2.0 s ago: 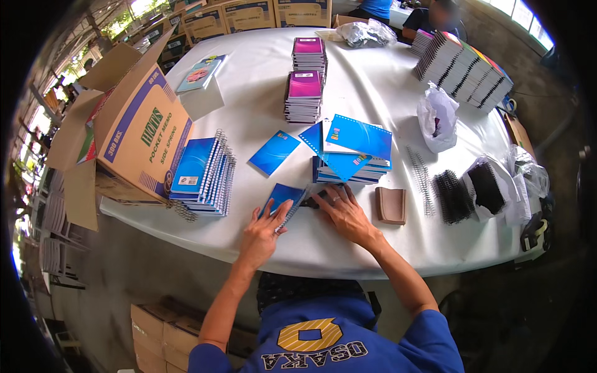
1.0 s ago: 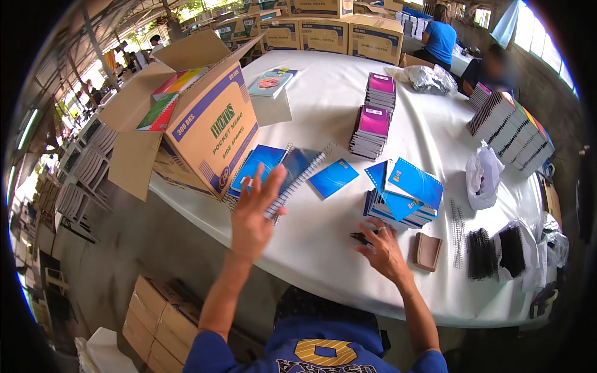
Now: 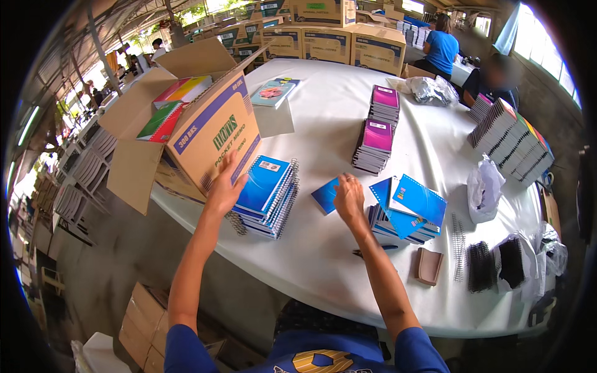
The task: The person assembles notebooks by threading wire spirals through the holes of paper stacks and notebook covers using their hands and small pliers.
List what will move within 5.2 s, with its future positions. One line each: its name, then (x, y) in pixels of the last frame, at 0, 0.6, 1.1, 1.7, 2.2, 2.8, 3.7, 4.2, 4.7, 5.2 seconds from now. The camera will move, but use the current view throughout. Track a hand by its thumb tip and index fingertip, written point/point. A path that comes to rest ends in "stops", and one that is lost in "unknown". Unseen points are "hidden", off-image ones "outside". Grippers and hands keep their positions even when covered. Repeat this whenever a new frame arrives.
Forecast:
blue pocket notebook: (329, 195) (318, 264) (313, 297) (348, 274) (342, 270) (349, 275) (352, 272) (351, 272) (353, 271) (350, 277)
wire spiral coil: hidden hidden hidden hidden hidden (452, 233) (390, 274) (387, 277) (390, 281) (391, 282)
left hand: (244, 175)/(234, 151) (310, 272)/(296, 241) (300, 299)/(308, 299) (334, 282)/(307, 232) (338, 270)/(306, 228) (357, 280)/(370, 251) (365, 278)/(373, 251) (363, 279)/(373, 252) (362, 278)/(375, 252) (357, 282)/(373, 253)
right hand: (334, 186)/(338, 176) (322, 263)/(318, 234) (317, 295)/(307, 265) (356, 278)/(370, 258) (344, 279)/(346, 270) (449, 219)/(454, 218) (383, 277)/(382, 268) (379, 278)/(384, 265) (377, 280)/(378, 270) (421, 279)/(420, 263)

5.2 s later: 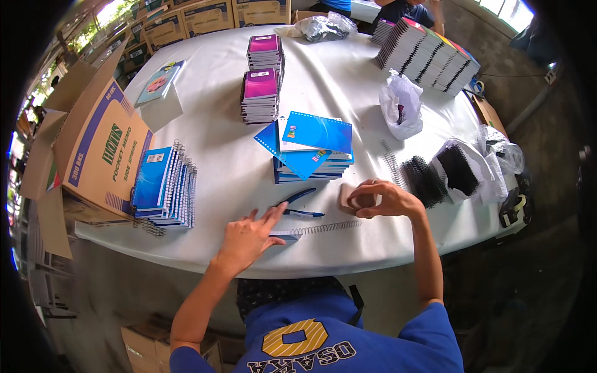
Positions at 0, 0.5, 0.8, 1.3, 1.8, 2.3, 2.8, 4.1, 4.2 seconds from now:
blue-handled pliers: (298, 204) (298, 204) (298, 204) (298, 204) (298, 204) (298, 204) (303, 193) (366, 194) (370, 191)
brown leather pad: (355, 199) (314, 222) (339, 204) stops
wire spiral coil: (326, 228) (332, 232) (329, 241) (323, 251) (305, 236) (307, 232) (314, 230) stops
left hand: (287, 240)/(290, 205) (271, 242)/(281, 214) (274, 248)/(283, 224) (284, 240)/(292, 215) (283, 238)/(287, 222) (285, 242)/(290, 221) (294, 236)/(297, 209) (289, 232)/(294, 208) (288, 233)/(296, 210)
right hand: (357, 214)/(351, 198) (321, 228)/(303, 217) (337, 224)/(331, 204) (303, 239)/(297, 231) (304, 234)/(292, 224) (303, 224)/(300, 220) (310, 209)/(302, 185) (360, 205)/(371, 203) (367, 201)/(378, 196)

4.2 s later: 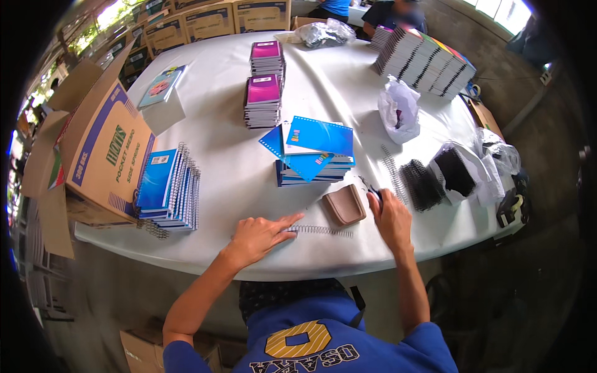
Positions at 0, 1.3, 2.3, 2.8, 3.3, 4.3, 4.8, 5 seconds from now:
blue pocket notebook: (285, 230) (277, 237) (281, 236) (265, 209) (271, 211) (263, 205) (164, 168) (166, 164)
blue-handled pliers: (373, 193) (377, 209) (377, 209) (373, 207) (294, 252) (277, 250) (276, 204) (270, 207)
brown leather pad: (344, 205) (296, 221) (280, 217) (317, 204) stops
wire spiral coil: (320, 230) (307, 235) (284, 234) (268, 213) (275, 215) (268, 210) (173, 161) (177, 157)
left hand: (293, 235)/(301, 212) (276, 241)/(267, 192) (273, 237)/(242, 192) (267, 233)/(264, 208) (271, 234)/(267, 207) (249, 237)/(255, 201) (177, 194)/(170, 159) (174, 177)/(161, 145)
right hand: (369, 204)/(380, 198) (305, 229)/(285, 218) (284, 226)/(274, 216) (367, 218)/(375, 196) (302, 260)/(297, 240) (284, 254)/(279, 250) (276, 216)/(273, 199) (256, 204)/(248, 187)

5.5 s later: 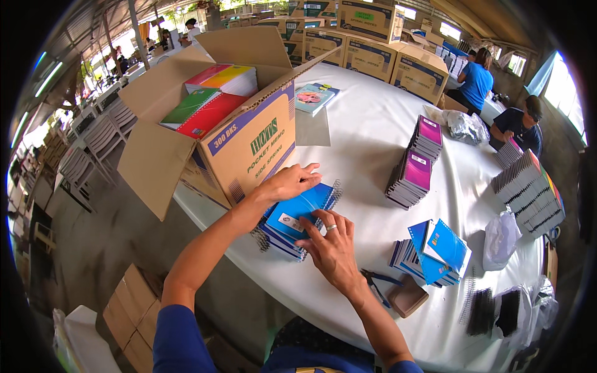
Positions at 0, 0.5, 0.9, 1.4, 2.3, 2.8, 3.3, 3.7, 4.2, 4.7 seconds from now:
blue pocket notebook: (300, 209) (305, 207) (300, 203) (297, 210) (294, 235) (304, 239) (297, 229) (299, 236) (308, 232) (297, 238)
wire spiral coil: (325, 209) (325, 216) (314, 221) (316, 218) (309, 252) (315, 258) (309, 248) hidden hidden hidden
stack of blue spiral notebooks: (294, 225) (294, 225) (294, 225) (294, 225) (303, 243) (316, 248) (305, 241) (308, 244) (316, 244) (309, 254)
left hand: (318, 181)/(319, 178) (288, 186)/(288, 169) (304, 223)/(289, 194) (264, 167)/(264, 164) (302, 211)/(302, 226) (342, 201)/(339, 212) (302, 214)/(292, 228) (301, 213)/(295, 231) (316, 191)/(318, 208) (331, 260)/(326, 231)
right hand: (297, 242)/(305, 219) (297, 243)/(308, 214) (290, 187)/(302, 183) (340, 207)/(354, 193) (302, 269)/(326, 260) (288, 280)/(298, 272) (300, 272)/(303, 270) (279, 271)/(293, 247) (280, 271)/(289, 241) (366, 288)/(374, 275)

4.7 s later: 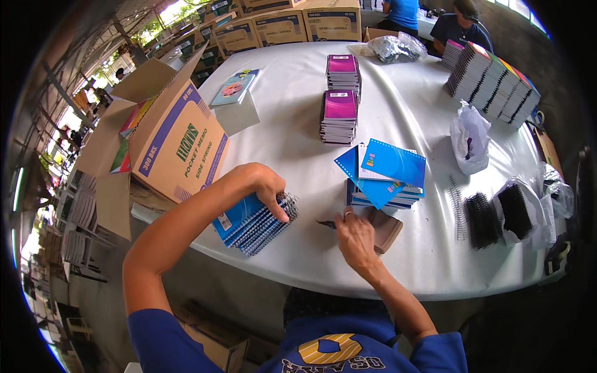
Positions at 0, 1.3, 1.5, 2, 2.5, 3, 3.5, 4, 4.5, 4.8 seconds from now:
blue-handled pliers: (340, 225) (283, 225) (280, 232) (285, 227) (292, 227) (292, 229) (295, 235) (296, 232) (294, 235) (294, 242)
left hand: (283, 221)/(277, 197) (285, 196)/(311, 174) (284, 196)/(310, 175) (283, 196)/(312, 178) (287, 202)/(316, 183) (288, 203)/(318, 182) (291, 204)/(317, 186) (290, 205)/(312, 194) (289, 207)/(311, 197) (289, 210)/(305, 204)
right hand: (338, 237)/(339, 221) (297, 205)/(274, 236) (296, 212)/(272, 243) (299, 212)/(277, 242) (305, 213)/(281, 243) (306, 215)/(283, 242) (311, 215)/(282, 242) (309, 219)/(285, 246) stops

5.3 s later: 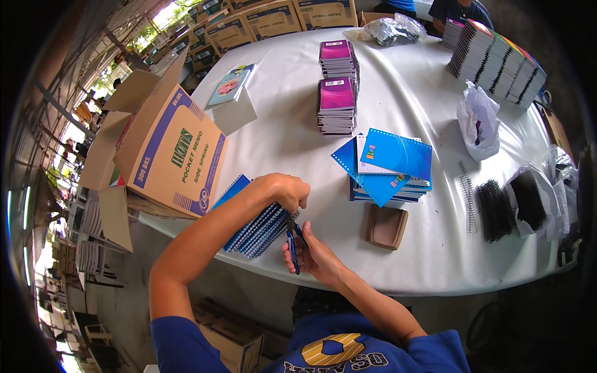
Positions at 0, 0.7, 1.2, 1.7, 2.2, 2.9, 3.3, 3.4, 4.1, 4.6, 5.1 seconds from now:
left hand: (289, 210)/(300, 205) (289, 208)/(300, 206) (288, 210)/(297, 209) (285, 209)/(306, 203) (286, 207)/(320, 197) (288, 204)/(322, 192) (287, 202)/(320, 191) (289, 201)/(323, 191) (294, 215)/(317, 187) (289, 210)/(316, 182) (296, 212)/(319, 181)

